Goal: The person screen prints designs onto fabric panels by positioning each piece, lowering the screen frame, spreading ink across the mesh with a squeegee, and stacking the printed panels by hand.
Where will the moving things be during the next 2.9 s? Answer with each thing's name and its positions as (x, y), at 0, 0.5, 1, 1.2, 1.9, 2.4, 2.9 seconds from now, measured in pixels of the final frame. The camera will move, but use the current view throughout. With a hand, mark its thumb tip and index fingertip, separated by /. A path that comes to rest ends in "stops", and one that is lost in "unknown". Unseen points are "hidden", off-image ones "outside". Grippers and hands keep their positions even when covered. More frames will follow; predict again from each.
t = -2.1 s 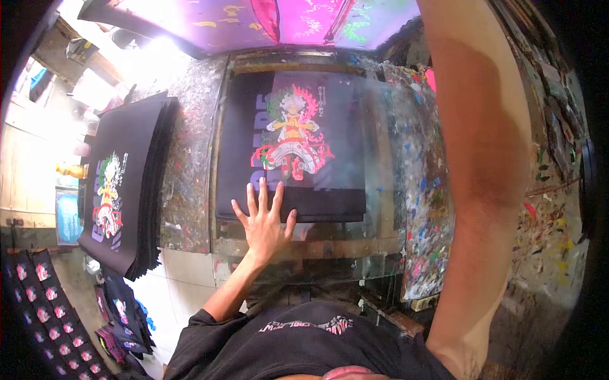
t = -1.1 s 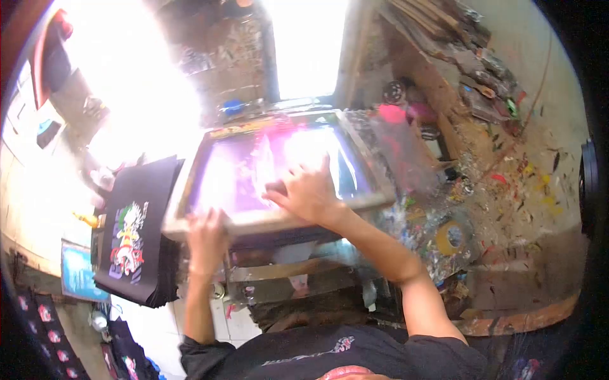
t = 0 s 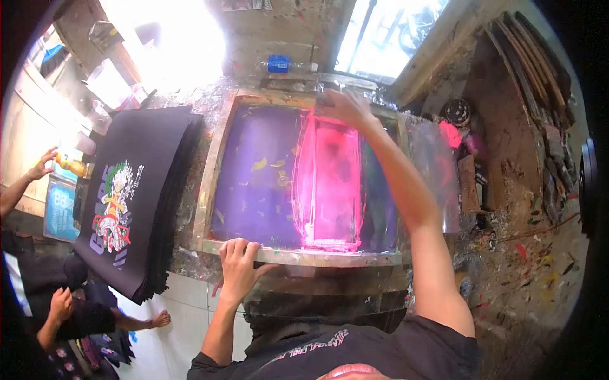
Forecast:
wooden screen printing frame: (303, 177) (309, 187) (311, 182) (303, 177) (317, 202) (347, 128) (318, 49)
small squeegee: (333, 103) (345, 223) (343, 133) (339, 109) (347, 249) (419, 59) hidden
black printed fabric panel: hidden hidden hidden hidden hidden (317, 183) (276, 191)
left hand: (274, 264)/(257, 249) (274, 264)/(259, 247) (273, 266)/(259, 247) (274, 264)/(258, 244) (272, 264)/(252, 247) (294, 257)/(296, 237) (208, 257)/(198, 240)
right hand: (318, 115)/(326, 99) (344, 222)/(347, 217) (331, 137)/(341, 130) (328, 116)/(337, 106) (328, 254)/(350, 244) (389, 63)/(429, 71) outside

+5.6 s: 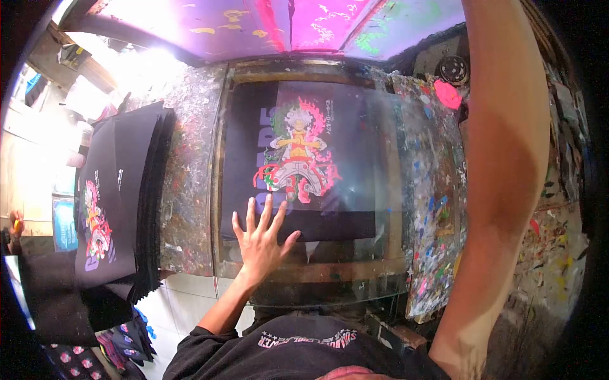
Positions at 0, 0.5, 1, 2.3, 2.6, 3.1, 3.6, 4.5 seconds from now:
wooden screen printing frame: hidden hidden outside (277, 158) (276, 153) (278, 158) (278, 154) (282, 165)
small squeegee: hidden hidden hidden (304, 107) (301, 82) (296, 192) (315, 90) (314, 133)
clear film with pink print: (338, 147) (338, 147) (345, 152) (421, 142) stops

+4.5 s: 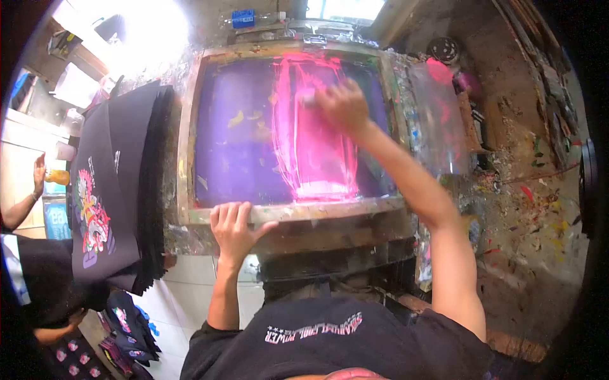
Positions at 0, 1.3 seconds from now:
wooden screen printing frame: (293, 131) (350, 106)
small squeegee: (322, 101) (377, 112)
left hand: (278, 222)/(248, 208) (249, 155)/(205, 136)
right hand: (306, 104)/(325, 99) (345, 128)/(390, 95)

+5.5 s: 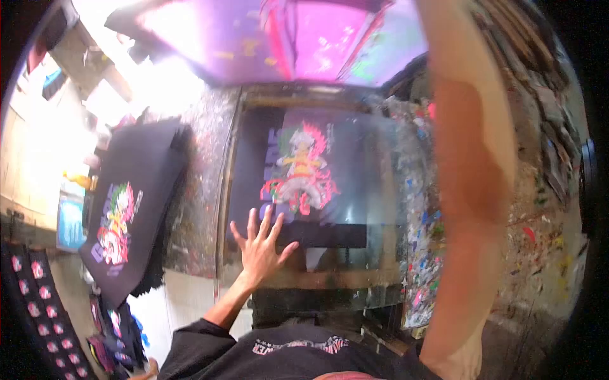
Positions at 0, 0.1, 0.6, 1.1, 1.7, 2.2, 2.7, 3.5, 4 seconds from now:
wooden screen printing frame: hidden hidden (329, 125) (290, 176) (282, 167) (285, 172) (294, 173) (278, 27) (287, 41)
small squeegee: hidden hidden hidden (301, 210) (305, 134) (305, 195) (309, 222) hidden hidden
black printed fabric panel: hidden hidden (333, 225) hidden hidden hidden hidden (202, 217) (83, 207)

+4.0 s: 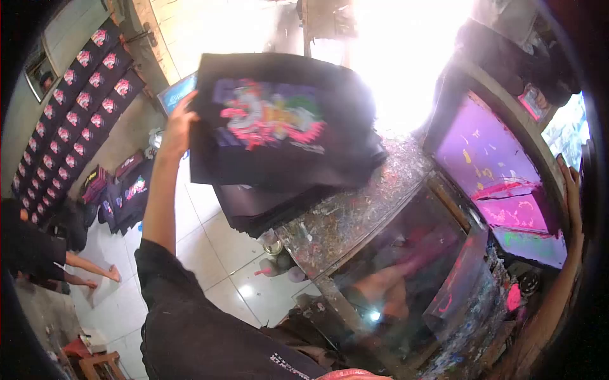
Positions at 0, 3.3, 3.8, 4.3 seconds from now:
wooden screen printing frame: (500, 180) (522, 193) (520, 195) (518, 197)
clear film with pink print: (459, 285) (452, 279) (448, 279) (445, 280)
black printed fabric panel: (276, 119) (276, 144) stops
left hand: (198, 121)/(200, 93) (479, 264)/(481, 254) unknown
right hand: (563, 171)/(569, 166) (559, 147)/(564, 134) unknown

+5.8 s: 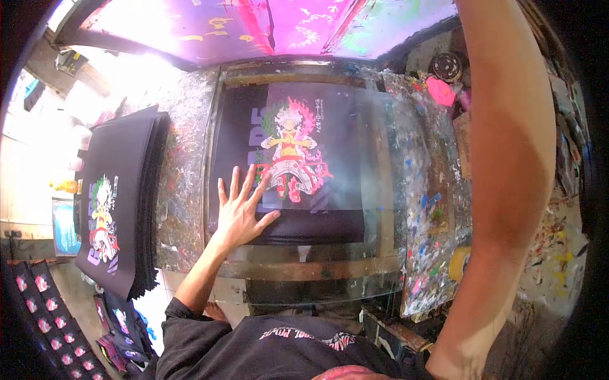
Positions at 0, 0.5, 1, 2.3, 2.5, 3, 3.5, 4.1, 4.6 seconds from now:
wooden screen printing frame: hidden hidden (262, 2) (275, 166) (271, 161) (274, 159) (283, 176) (239, 20) (257, 7)
small squeegee: hidden hidden hidden (296, 225) (297, 140) (295, 147) (295, 233) hidden hidden
black printed fabric panel: hidden hidden (289, 162) hidden hidden hidden hidden (265, 175) (124, 226)

